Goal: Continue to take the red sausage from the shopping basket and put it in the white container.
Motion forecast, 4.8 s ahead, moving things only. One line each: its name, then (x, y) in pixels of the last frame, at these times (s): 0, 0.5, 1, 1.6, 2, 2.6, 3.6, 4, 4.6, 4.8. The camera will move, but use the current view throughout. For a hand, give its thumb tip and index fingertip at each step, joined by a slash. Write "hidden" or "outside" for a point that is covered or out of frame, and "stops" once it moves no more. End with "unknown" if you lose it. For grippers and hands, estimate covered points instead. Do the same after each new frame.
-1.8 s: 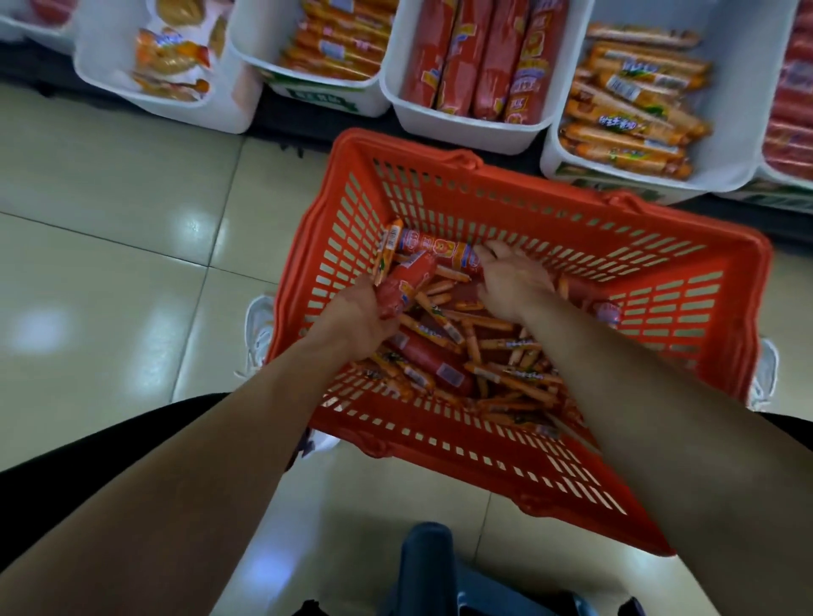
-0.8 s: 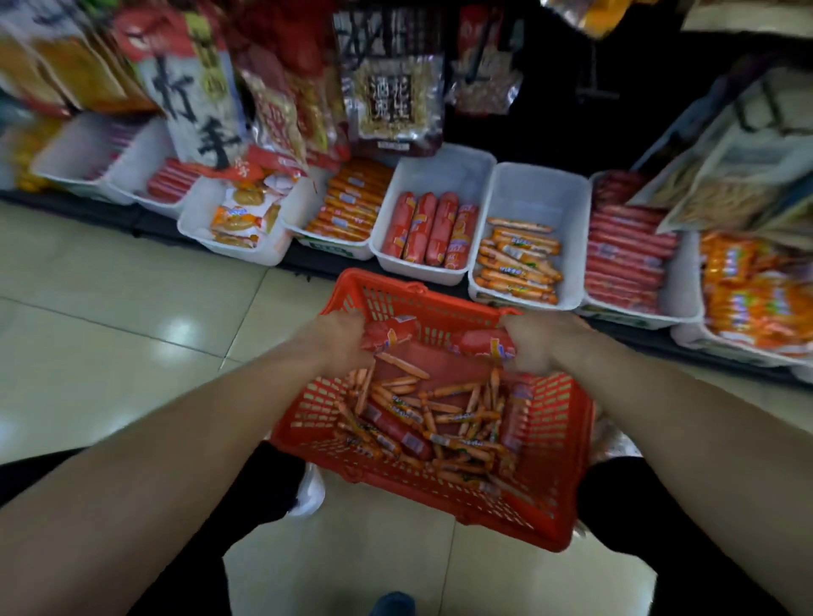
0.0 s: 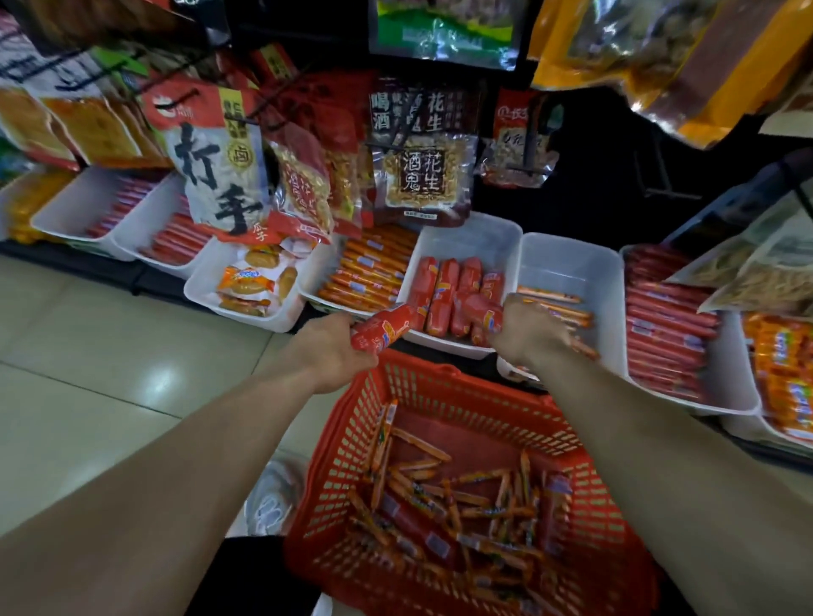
thick red sausage: (381, 329) (400, 316) (440, 275) (439, 289) stops
thick red sausage: (484, 314) (454, 296) stops
thick red sausage: (417, 527) (417, 527) (417, 527) (417, 527) (417, 527) (427, 534) (429, 539) (451, 487) (478, 367) (475, 350)
thick red sausage: (554, 511) (554, 511) (554, 511) (554, 511) (554, 511) (498, 497) (497, 469) (522, 476) (604, 368) (590, 354)
left hand: (379, 355)/(360, 337) (402, 342)/(380, 328) (441, 292)/(416, 281) (442, 488)/(428, 445) (448, 511)/(438, 464) (414, 528)/(415, 504) (416, 564)/(403, 523) (449, 526)/(433, 487) (477, 416)/(450, 371) (477, 392)/(448, 354)
right hand: (493, 332)/(509, 317) (472, 332)/(481, 324) (489, 343)/(494, 329) (542, 452)/(543, 428) (527, 516)/(571, 494) (489, 528)/(512, 497) (493, 504)/(504, 479) (520, 503)/(526, 490) (619, 402)/(618, 365) (594, 376)/(598, 350)

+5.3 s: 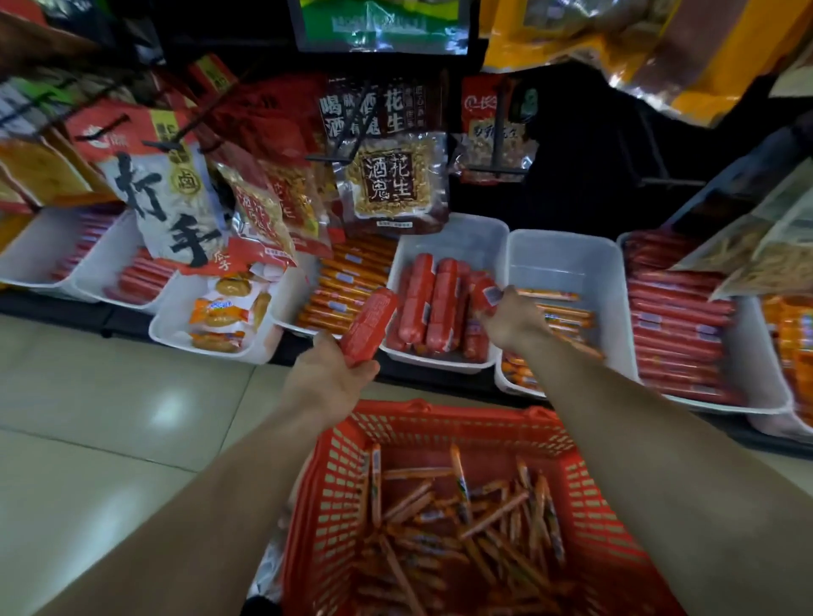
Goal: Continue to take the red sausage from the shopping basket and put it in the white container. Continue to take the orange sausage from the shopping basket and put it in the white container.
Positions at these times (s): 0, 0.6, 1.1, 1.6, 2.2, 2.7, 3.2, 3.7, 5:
thick red sausage: (367, 328) (412, 288) (407, 277) (408, 295) (399, 302) stops
thick red sausage: (485, 296) (468, 314) (469, 303) (482, 299) (482, 317) stops
left hand: (373, 359)/(341, 351) (419, 312)/(394, 292) (411, 300)/(397, 271) (391, 301)/(389, 281) (395, 331)/(395, 310) (407, 512)/(395, 486) (436, 554)/(410, 487) (427, 555)/(415, 476) (438, 534)/(424, 489)
right hand: (481, 306)/(501, 301) (480, 332)/(486, 321) (453, 326)/(446, 291) (444, 329)/(438, 288) (452, 341)/(452, 304) (511, 504)/(511, 456) (502, 537)/(552, 485) (476, 553)/(506, 472) (469, 531)/(502, 495)

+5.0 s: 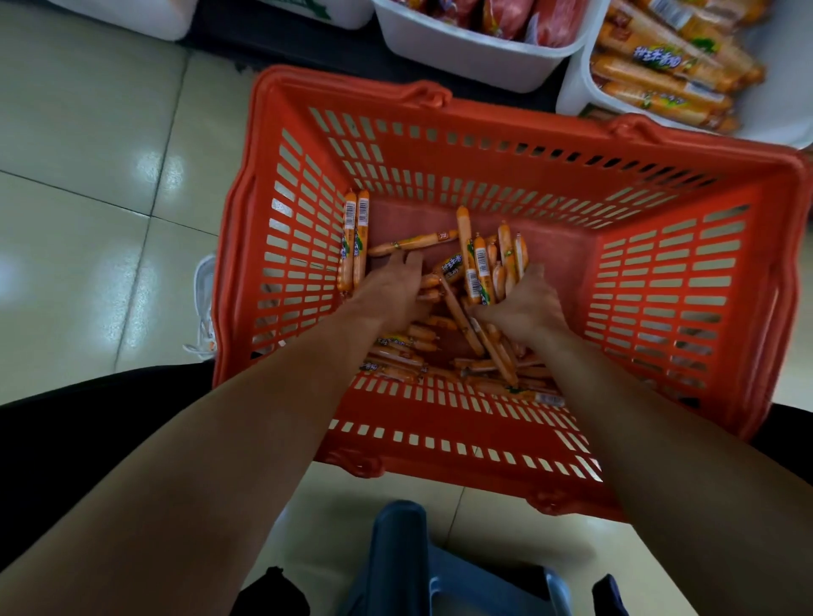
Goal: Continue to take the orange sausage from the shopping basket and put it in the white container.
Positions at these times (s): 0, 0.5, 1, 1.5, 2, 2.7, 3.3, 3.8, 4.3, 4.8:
bunch of thin orange sausages: (498, 273) (511, 265) (504, 253) (507, 263) (501, 272) outside outside (693, 51) (733, 86) (733, 86)
small bunch of thin orange sausages: (426, 279) (425, 246) (447, 253) (446, 270) (415, 261) (439, 100) outside outside (706, 25) (718, 39)
left hand: (430, 307)/(420, 260) (450, 258)/(422, 242) (463, 293)/(435, 242) (462, 303)/(442, 269) (420, 286)/(401, 270) (435, 183)/(413, 76) outside outside (707, 62)/(750, 2) (689, 92)/outside
right hand: (468, 308)/(516, 275) (493, 298)/(528, 275) (472, 264)/(532, 254) (481, 287)/(507, 280) (482, 301)/(498, 290) (763, 158)/outside (700, 3)/outside (717, 39)/outside outside outside

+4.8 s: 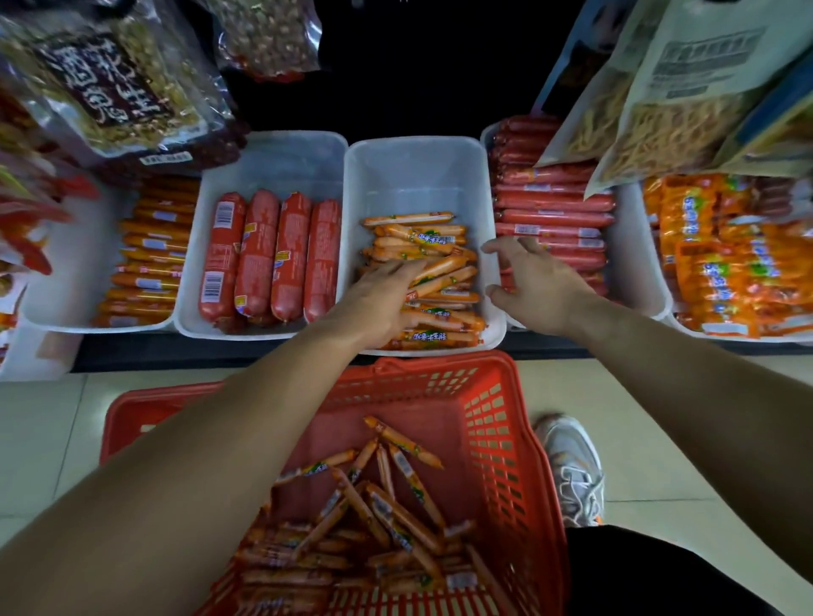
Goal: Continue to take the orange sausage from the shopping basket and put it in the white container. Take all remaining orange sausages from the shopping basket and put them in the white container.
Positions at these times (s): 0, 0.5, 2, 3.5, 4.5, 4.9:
small bunch of thin orange sausages: (438, 276) (435, 280) (419, 274) stops
bunch of thin orange sausages: hidden hidden (378, 483) (368, 471) (397, 481) (403, 462)
small bunch of thin orange sausages: hidden hidden (245, 458) (289, 453) (320, 477) (332, 469)
left hand: (426, 318)/(426, 253) (422, 314)/(419, 255) (332, 529)/(266, 453) (311, 478)/(272, 436) (334, 532)/(305, 454) (331, 506)/(307, 450)
right hand: (491, 287)/(486, 243) (476, 287)/(479, 237) (368, 542)/(393, 443) (367, 510)/(366, 451) (394, 532)/(397, 443) (405, 507)/(415, 438)

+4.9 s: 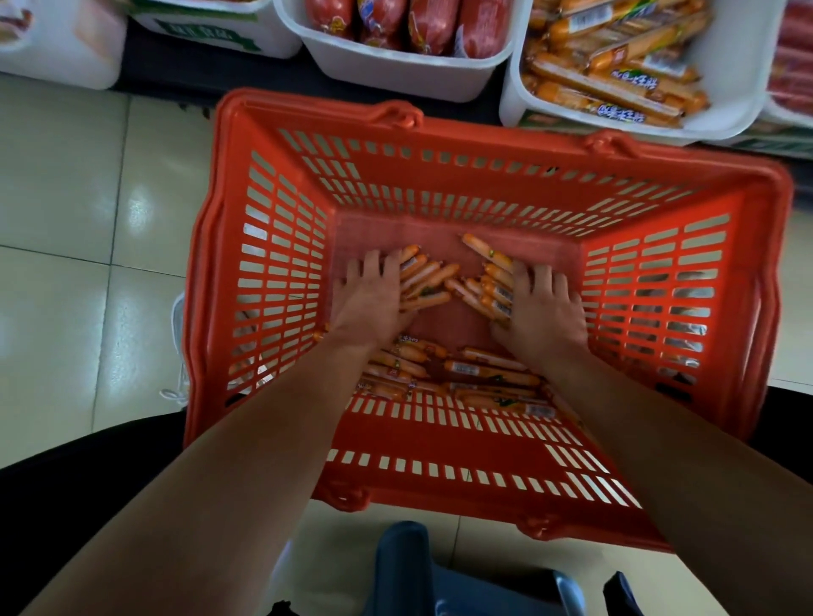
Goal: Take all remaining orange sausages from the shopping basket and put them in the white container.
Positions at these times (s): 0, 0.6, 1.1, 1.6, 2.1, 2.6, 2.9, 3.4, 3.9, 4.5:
bunch of thin orange sausages: (492, 287) (495, 277) (500, 278) (581, 215) outside (634, 8) (605, 57) (619, 55) (611, 50) (611, 50)
small bunch of thin orange sausages: (419, 277) (415, 258) (407, 256) (417, 199) outside outside outside outside outside outside
left hand: (414, 312)/(394, 252) (409, 291)/(380, 247) (406, 275)/(390, 266) (423, 250)/(401, 197) outside outside outside outside (671, 59)/outside outside
right hand: (492, 328)/(519, 262) (495, 319)/(524, 282) (488, 318)/(506, 290) (547, 283)/(579, 222) outside (619, 54)/outside (612, 82)/outside (677, 46)/outside outside (688, 39)/(678, 3)

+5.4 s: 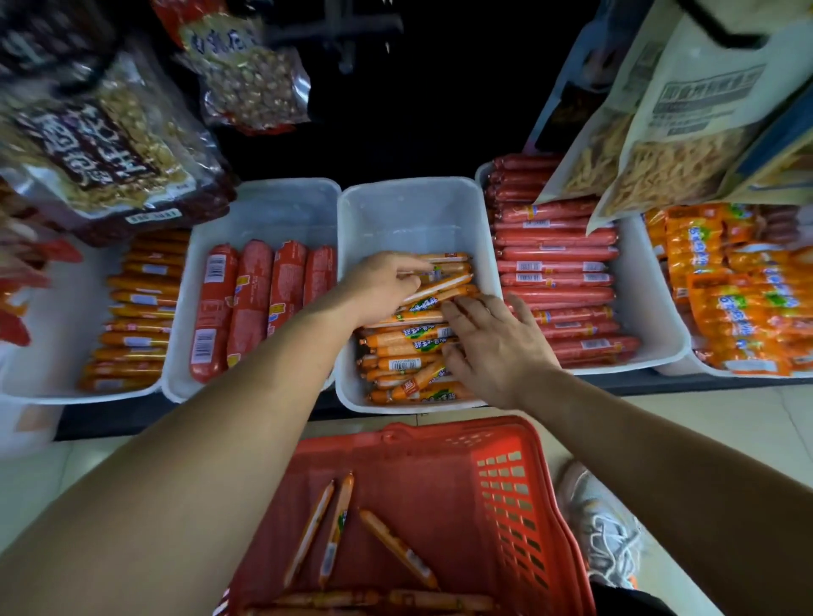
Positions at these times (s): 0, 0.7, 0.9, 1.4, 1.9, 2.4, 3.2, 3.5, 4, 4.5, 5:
small bunch of thin orange sausages: (432, 287) (412, 318) (412, 318) hidden hidden hidden hidden hidden hidden hidden hidden
bunch of thin orange sausages: hidden outside outside outside (391, 592) (389, 542) (394, 530) (391, 537) (397, 533) (386, 557) (391, 456)
small bunch of thin orange sausages: hidden outside outside outside (284, 602) (281, 573) (287, 570) (283, 562) (288, 567) outside outside
left hand: (419, 276)/(436, 266) outside/(244, 607) outside outside/(301, 558) outside/(288, 535) (299, 577)/(269, 514) (312, 601)/(282, 542) (314, 587)/(279, 547) (321, 586)/(290, 554) (287, 608)/(264, 591) outside
right hand: (445, 344)/(447, 300) (352, 594)/(367, 509) outside/(397, 553) outside/(379, 543) outside/(399, 525) (405, 599)/(412, 498) (403, 571)/(423, 521) (402, 582)/(417, 544) (403, 574)/(412, 540) (399, 596)/(407, 553) (458, 485)/(437, 416)

